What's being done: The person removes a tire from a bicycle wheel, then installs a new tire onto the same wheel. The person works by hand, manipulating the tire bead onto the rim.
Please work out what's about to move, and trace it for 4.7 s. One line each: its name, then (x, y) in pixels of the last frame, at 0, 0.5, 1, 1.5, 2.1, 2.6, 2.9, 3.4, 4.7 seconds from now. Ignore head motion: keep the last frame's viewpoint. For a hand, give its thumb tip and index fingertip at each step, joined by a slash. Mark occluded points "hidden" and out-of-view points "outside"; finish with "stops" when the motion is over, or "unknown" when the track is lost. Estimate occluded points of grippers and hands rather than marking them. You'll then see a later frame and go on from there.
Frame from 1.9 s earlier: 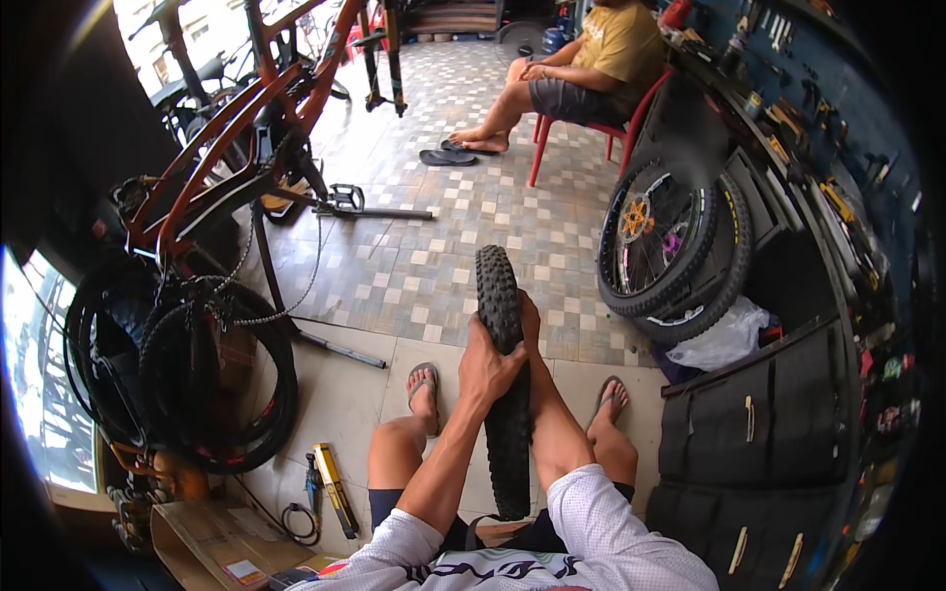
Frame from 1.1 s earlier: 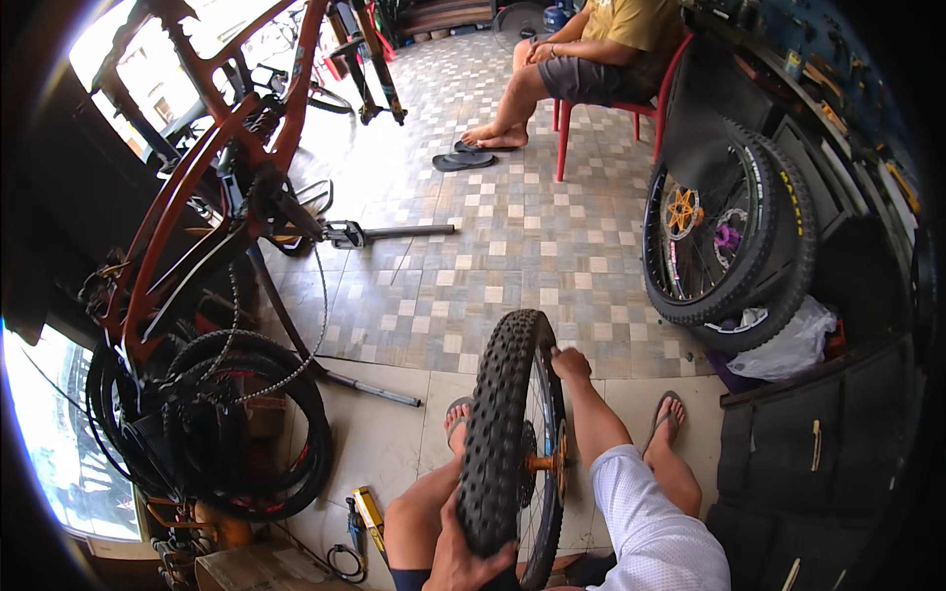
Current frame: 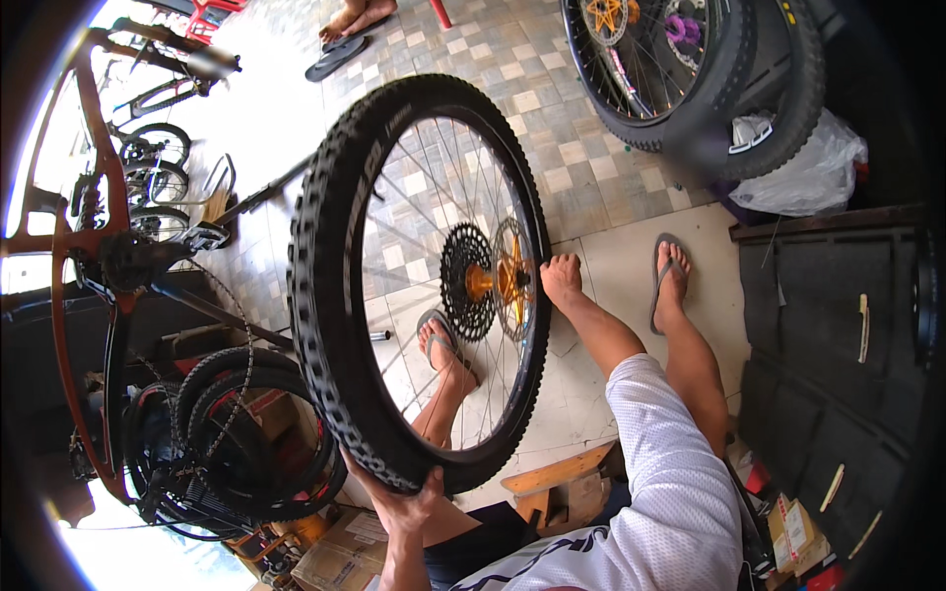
bicycle wheel with knobby black tire and gold hub: (429, 284) (443, 235) (485, 306) (498, 439) (458, 457) (436, 445) (442, 429) (458, 431) (454, 394)
small black tire lever: hidden hidden (499, 426) (499, 489) (455, 495) (430, 461) (421, 408) (475, 284) (472, 438)
left hand: (439, 476)/(342, 441) (411, 336)/(325, 265) (462, 434)/(383, 382) (467, 517)/(400, 479) (427, 514)/(359, 474) (398, 488)/(338, 445) (401, 437)/(319, 381) (423, 440)/(346, 384) (327, 366)/(389, 372)
right hand: (546, 269)/(549, 268) (532, 334)/(533, 325) (496, 449)/(487, 430) (494, 506)/(481, 494) (460, 506)/(454, 499) (428, 478)/(424, 451) (431, 419)/(434, 397) (468, 299)/(472, 266) (486, 443)/(477, 431)

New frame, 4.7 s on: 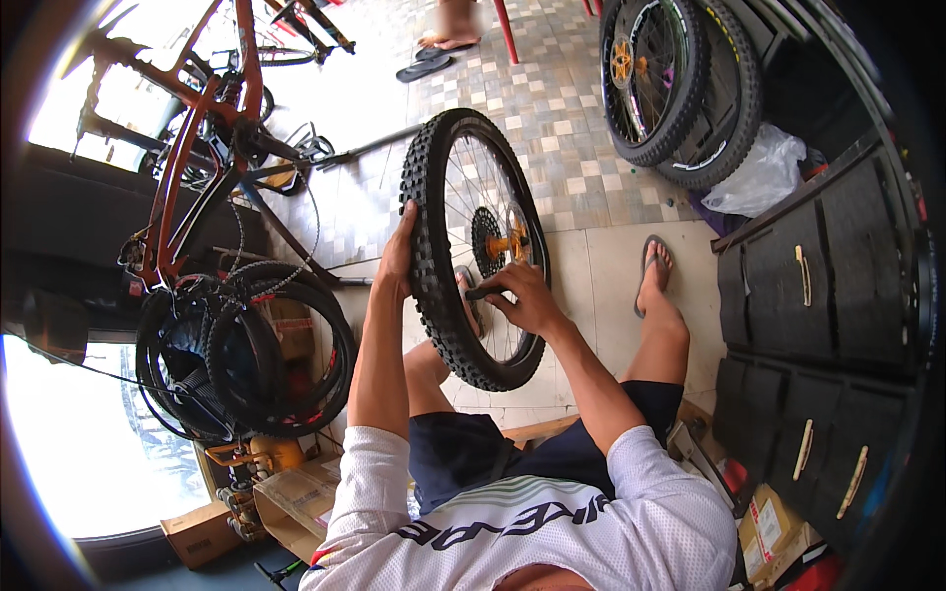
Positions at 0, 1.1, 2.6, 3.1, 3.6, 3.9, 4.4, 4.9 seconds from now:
bicycle wheel with knobby black tire and gold hub: (476, 248) (487, 258) (524, 265) (515, 261) (514, 271) (497, 257) (508, 240) (496, 274)
left hand: (408, 203)/(439, 227) (442, 269)/(466, 286) (458, 208)/(485, 217) (450, 220)/(483, 209) (462, 237)/(503, 222) (487, 242)/(510, 220) (536, 225)/(541, 205) (491, 283)/(503, 253)
right hand: (488, 300)/(484, 287) (492, 150)/(493, 153) unknown

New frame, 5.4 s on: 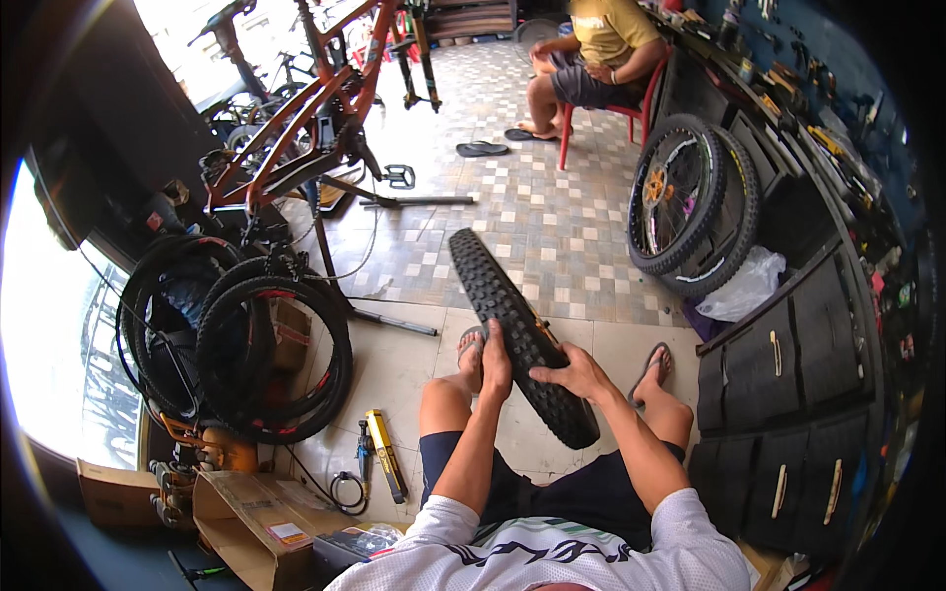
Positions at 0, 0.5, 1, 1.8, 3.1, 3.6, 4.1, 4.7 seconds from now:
bicycle wheel with knobby black tire and gold hub: (522, 335) (549, 331) (571, 326) (579, 331) (568, 333) (567, 334) (570, 334) (565, 327)
left hand: (489, 320)/(503, 323) (540, 311)/(555, 326) (543, 317)/(578, 321) (556, 324)/(586, 335) (544, 325)/(568, 331) (541, 326)/(564, 337) (551, 330)/(570, 340) (548, 324)/(564, 332)
right hand: (533, 373)/(549, 355) (555, 380)/(559, 368) (582, 371)/(575, 360) (601, 388)/(587, 383) (572, 399)/(570, 381) (588, 395)/(576, 387) (604, 387)/(579, 378) (587, 367)/(581, 368)

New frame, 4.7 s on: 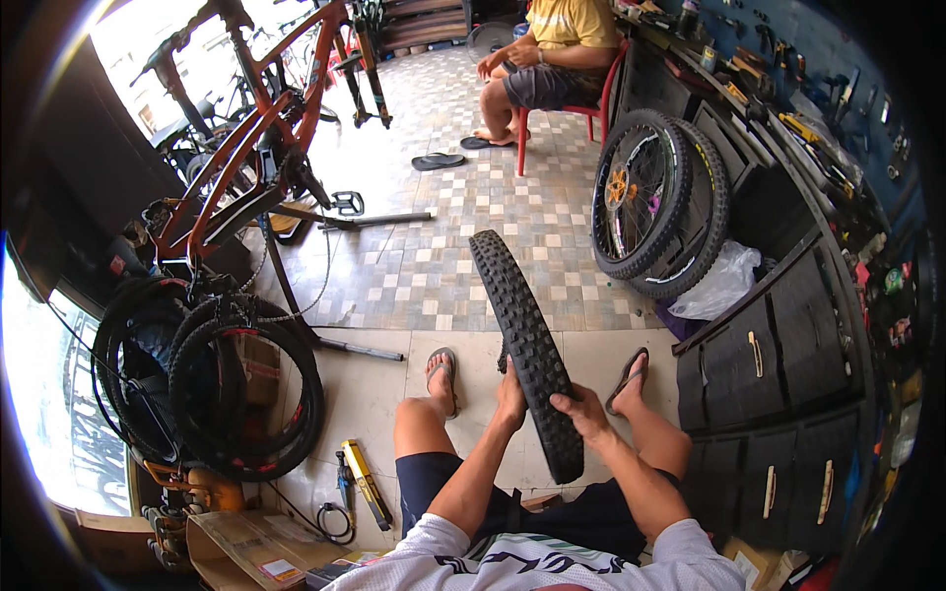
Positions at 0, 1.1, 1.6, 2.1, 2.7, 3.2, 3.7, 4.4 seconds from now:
bicycle wheel with knobby black tire and gold hub: (528, 353) (521, 336) (515, 337) (520, 353) (519, 357) (521, 375) (511, 372) (512, 372)
left hand: (509, 352)/(529, 356) (499, 317)/(499, 308) (558, 315)/(544, 303) (494, 331)/(499, 327) (505, 319)/(517, 333) (505, 350)/(516, 363) (505, 357)/(514, 365) (511, 368)/(520, 382)
right hand: (553, 395)/(548, 393) (538, 321)/(566, 263) (542, 334)/(568, 259) (515, 335)/(537, 280) (537, 324)/(545, 284) (543, 370)/(547, 326) (512, 362)/(538, 347) (508, 370)/(517, 345)

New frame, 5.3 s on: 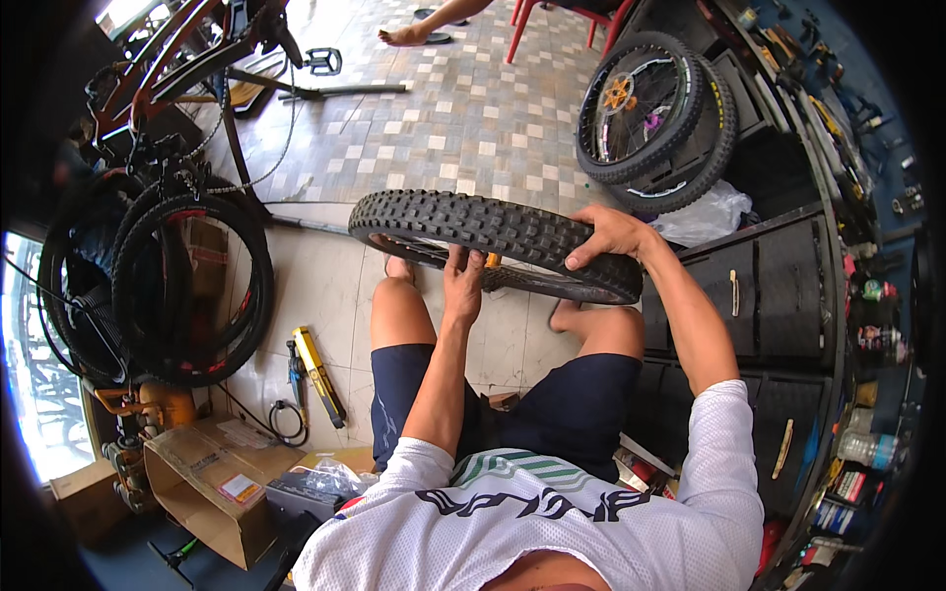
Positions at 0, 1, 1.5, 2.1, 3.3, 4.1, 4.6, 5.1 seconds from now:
bicycle wheel with knobby black tire and gold hub: (495, 247) (501, 253) (513, 250) (515, 242) (507, 234) (517, 233) (501, 236) (486, 246)
left hand: (479, 246)/(476, 228) (478, 273)/(493, 240) (511, 266)/(519, 240) (506, 246)/(519, 229) (483, 197)/(486, 201) (552, 200)/(545, 209) (532, 195)/(524, 209) (500, 232)/(503, 241)
right hand: (573, 270)/(561, 243) (545, 279)/(559, 255) (574, 273)/(587, 248) (569, 256)/(585, 234) (556, 231)/(579, 181) (562, 212)/(584, 177) (543, 201)/(567, 181) (528, 249)/(538, 209)

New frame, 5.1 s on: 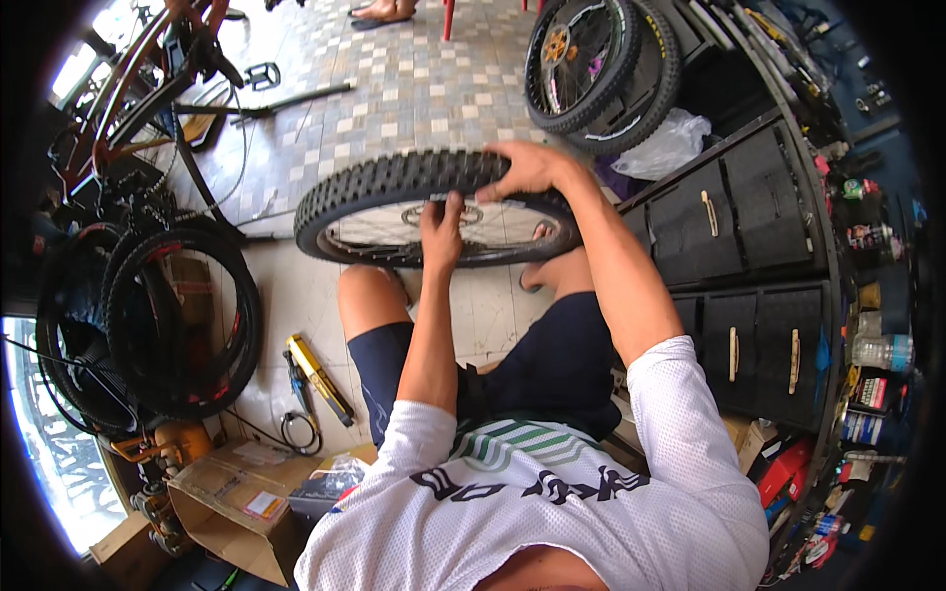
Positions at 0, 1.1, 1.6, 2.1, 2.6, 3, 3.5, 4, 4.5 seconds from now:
bicycle wheel with knobby black tire and gold hub: (439, 208) (439, 191) (439, 181) (443, 194) (455, 192) (443, 188) (435, 169) (444, 171) (448, 171)
left hand: (448, 191)/(456, 201) (369, 191)/(405, 203) (391, 193)/(427, 206) (427, 242)/(433, 238) (433, 225)/(454, 244) (451, 212)/(471, 221) (451, 195)/(475, 175) (482, 204)/(488, 186) (478, 190)/(479, 182)
right hand: (478, 200)/(483, 162) (414, 277)/(417, 240) (444, 251)/(428, 246) (479, 263)/(461, 281) (492, 270)/(470, 267) (480, 268)/(487, 238) (480, 215)/(474, 200) (500, 227)/(493, 200) (493, 218)/(495, 192)

